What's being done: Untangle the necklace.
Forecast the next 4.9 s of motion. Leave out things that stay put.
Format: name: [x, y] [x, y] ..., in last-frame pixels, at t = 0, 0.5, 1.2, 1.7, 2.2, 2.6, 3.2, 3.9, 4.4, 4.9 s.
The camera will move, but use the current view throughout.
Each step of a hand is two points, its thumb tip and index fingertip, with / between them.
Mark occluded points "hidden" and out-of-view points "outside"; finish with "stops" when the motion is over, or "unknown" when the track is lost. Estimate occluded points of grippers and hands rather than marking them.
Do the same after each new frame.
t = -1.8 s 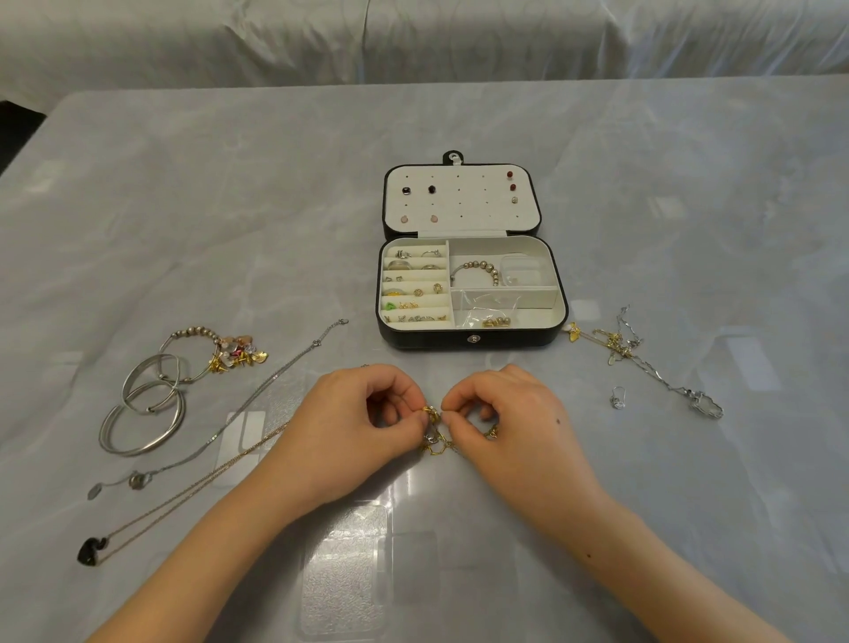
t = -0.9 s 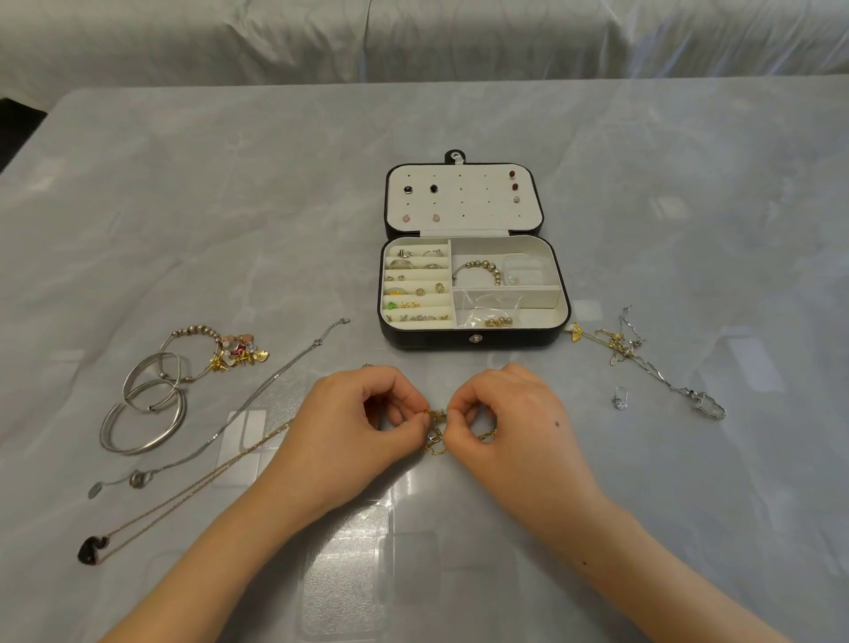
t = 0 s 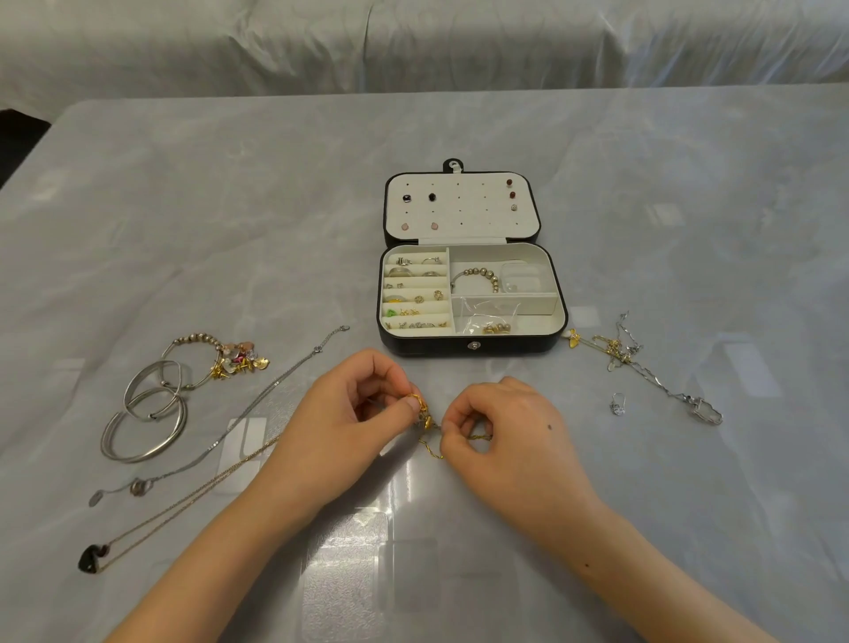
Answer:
gold chain with charms: [427, 424] [437, 410] [443, 432] [456, 463] [451, 488] [456, 472] [473, 470] [425, 462] [421, 457] [443, 481]
thin silver chain: [431, 431] [425, 431] [467, 460] [478, 501] [486, 523] [484, 518] [492, 525] [435, 488] [384, 472] [453, 500]
left hand: [416, 403]/[414, 398] [423, 402]/[418, 395] [421, 445]/[427, 433] [417, 505]/[427, 491] [424, 486]/[430, 460] [450, 458]/[443, 449] [451, 454]/[451, 457] [359, 453]/[362, 466] [345, 436]/[347, 450] [387, 473]/[383, 468]
right hand: [448, 430]/[443, 438] [447, 405]/[444, 411] [495, 423]/[505, 426] [522, 528]/[538, 542] [463, 436]/[445, 408] [455, 402]/[458, 395] [498, 412]/[506, 423] [417, 400]/[414, 395] [426, 489]/[438, 484] [498, 444]/[489, 435]

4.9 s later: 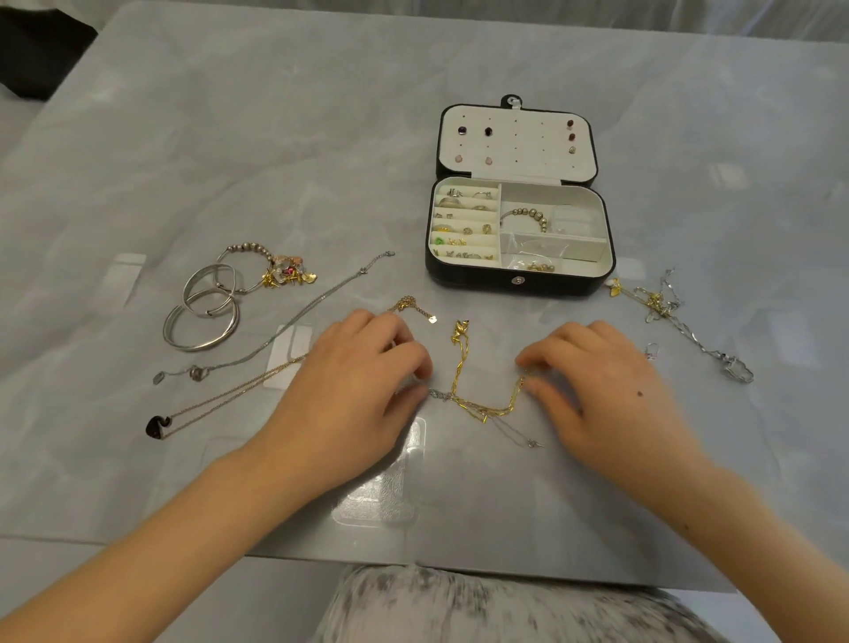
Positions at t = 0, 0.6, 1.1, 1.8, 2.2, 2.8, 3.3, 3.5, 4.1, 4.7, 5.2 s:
gold chain with charms: [472, 403] [503, 382] [500, 360] [502, 406] [497, 404] [490, 374] [490, 367] [493, 382] [479, 387] [462, 384] [473, 400]
thin silver chain: [484, 416] [510, 433] [509, 434] [508, 435] [509, 435] [501, 420] [497, 413] [497, 416] [486, 421] [455, 401] [500, 419]
left hand: [426, 384]/[420, 383] [473, 434]/[488, 420] [461, 441]/[491, 426] [456, 438]/[473, 425] [452, 434]/[464, 404] [443, 433]/[446, 402] [443, 429]/[449, 391] [445, 431]/[446, 396] [446, 436]/[462, 408] [439, 455]/[471, 425] [446, 470]/[472, 434]
right hand: [530, 374]/[521, 367] [558, 338]/[563, 350] [546, 295]/[550, 304] [596, 411]/[604, 424] [572, 384]/[573, 398] [546, 322]/[541, 324] [557, 313]/[550, 311] [555, 354]/[550, 354] [517, 389]/[520, 389] [482, 395]/[461, 385] [530, 412]/[532, 407]

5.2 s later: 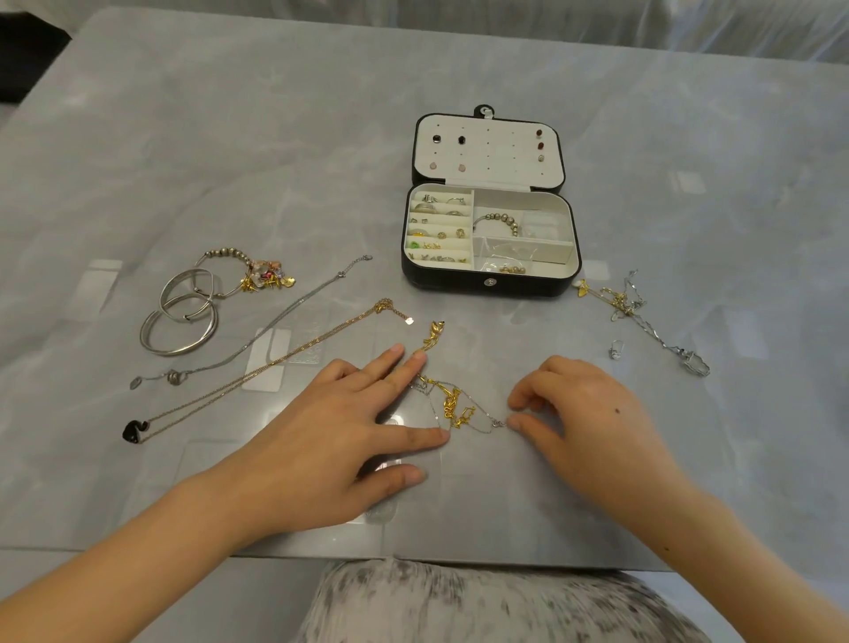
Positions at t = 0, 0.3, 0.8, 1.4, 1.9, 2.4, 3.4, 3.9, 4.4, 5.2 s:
thin silver chain: [475, 415] [477, 416] [485, 411] [436, 429] [435, 425] [434, 426] [445, 410] [416, 387] [402, 362] [442, 360]
left hand: [423, 465]/[448, 431] [435, 446]/[455, 408] [458, 431]/[469, 392] [414, 421]/[410, 414] [405, 429]/[418, 407] [399, 432]/[411, 420] [382, 379]/[373, 390] [385, 404]/[377, 422] [389, 384]/[382, 388] [417, 375]/[414, 389]
right hand: [503, 408]/[506, 403] [492, 417]/[500, 421] [501, 407]/[501, 419] [447, 396]/[472, 375] [499, 359]/[506, 357] [452, 459]/[468, 444] [512, 405]/[514, 418] [469, 285]/[465, 297] [405, 273]/[408, 287] [500, 284]/[488, 300]

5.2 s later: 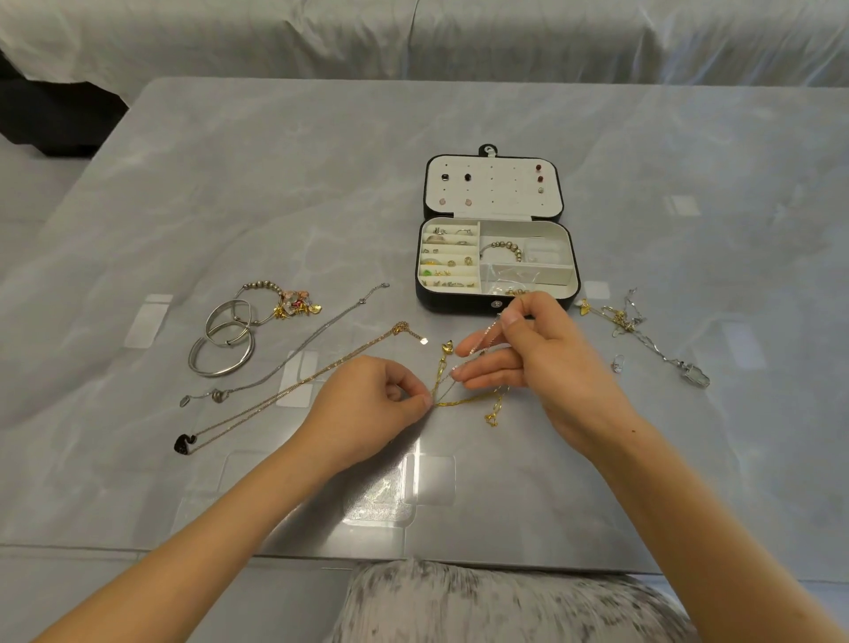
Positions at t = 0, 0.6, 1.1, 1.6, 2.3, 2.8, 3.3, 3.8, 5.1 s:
gold chain with charms: [464, 399] [464, 399] [442, 383] [441, 389] [437, 376] [456, 383] [459, 413] [456, 387] [446, 393]
thin silver chain: [454, 375] [458, 380] [425, 390] [425, 371] [417, 382] [431, 388] [459, 381] [439, 402] [430, 386]
left hand: [432, 390]/[429, 402] [428, 388]/[435, 390] [424, 383]/[432, 384] [417, 375]/[424, 379] [408, 377]/[410, 386] [410, 381]/[412, 388] [422, 402]/[418, 409] [411, 403]/[409, 399] [388, 380]/[379, 401]
right hand: [504, 305]/[493, 320] [484, 328]/[486, 326] [455, 360]/[438, 358] [439, 345]/[436, 346] [451, 346]/[446, 353] [473, 361]/[461, 370] [499, 462]/[494, 479] [471, 321]/[456, 331] [492, 365]/[499, 372]

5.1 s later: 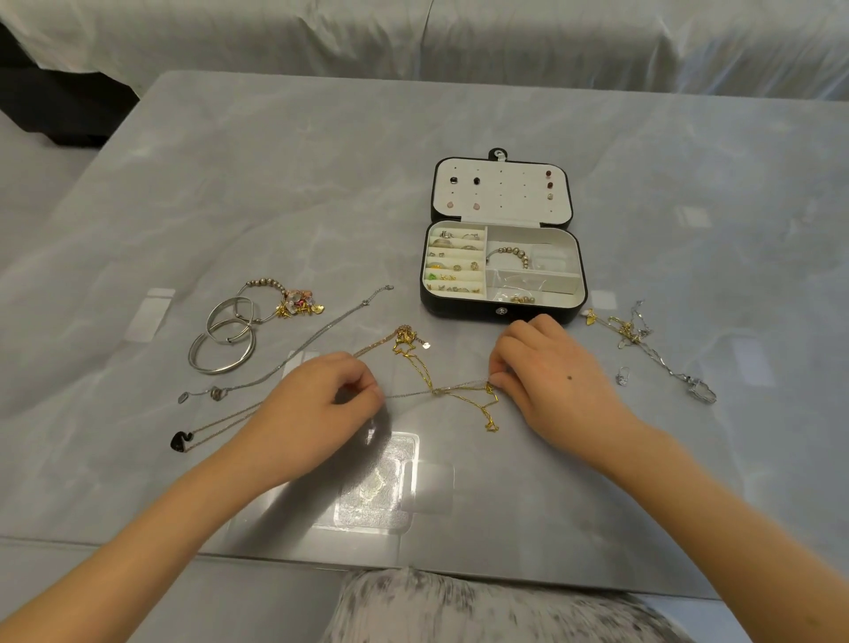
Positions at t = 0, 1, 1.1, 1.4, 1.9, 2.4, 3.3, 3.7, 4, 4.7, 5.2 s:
gold chain with charms: [444, 390] [444, 390] [444, 390] [444, 390] [463, 413] [480, 427] [466, 415] [466, 403] [458, 377] [439, 384] [441, 392]
thin silver chain: [431, 392] [451, 431] [451, 436] [447, 438] [464, 444] [468, 431] [477, 424] [474, 418] [461, 400] [431, 361] [429, 361]
left hand: [389, 384]/[378, 405] [418, 419]/[410, 428] [418, 425]/[406, 437] [408, 453]/[400, 454] [444, 411]/[440, 412] [439, 422]/[453, 405] [435, 420]/[432, 405] [450, 402]/[451, 408] [421, 359]/[425, 375] [424, 322]/[422, 333] [429, 321]/[429, 338]
right hand: [494, 373]/[502, 380] [510, 449]/[506, 464] [507, 458]/[507, 476] [498, 457]/[502, 469] [481, 375]/[482, 374] [515, 409]/[516, 415] [520, 379]/[524, 387] [493, 354]/[497, 366] [485, 319]/[485, 327] [450, 348]/[448, 355] [486, 386]/[436, 325]

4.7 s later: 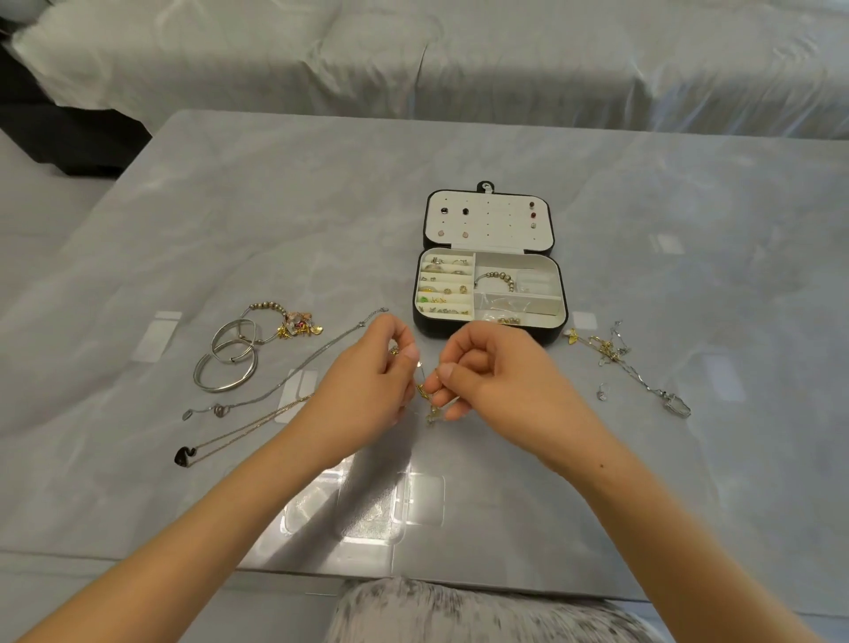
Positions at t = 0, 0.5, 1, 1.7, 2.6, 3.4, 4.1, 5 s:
gold chain with charms: [428, 398] [431, 407] [431, 407] [461, 448] [514, 393] hidden hidden [498, 423]
thin silver chain: [422, 378] [419, 377] [457, 408] [441, 428] [390, 453] [354, 414] [342, 424] [346, 419]
left hand: [415, 341]/[413, 352] [420, 340]/[419, 355] [453, 375]/[451, 391] [445, 396]/[440, 409] [349, 397]/[345, 406] [311, 389]/[303, 404] [255, 459]/[237, 472] [242, 442]/[232, 437]
right hand: [439, 365]/[437, 371] [472, 401]/[427, 344] [501, 433]/[481, 399] [448, 420]/[438, 413] [516, 332]/[520, 343] [400, 396]/[400, 418] [432, 356]/[422, 364] [508, 378]/[514, 379]

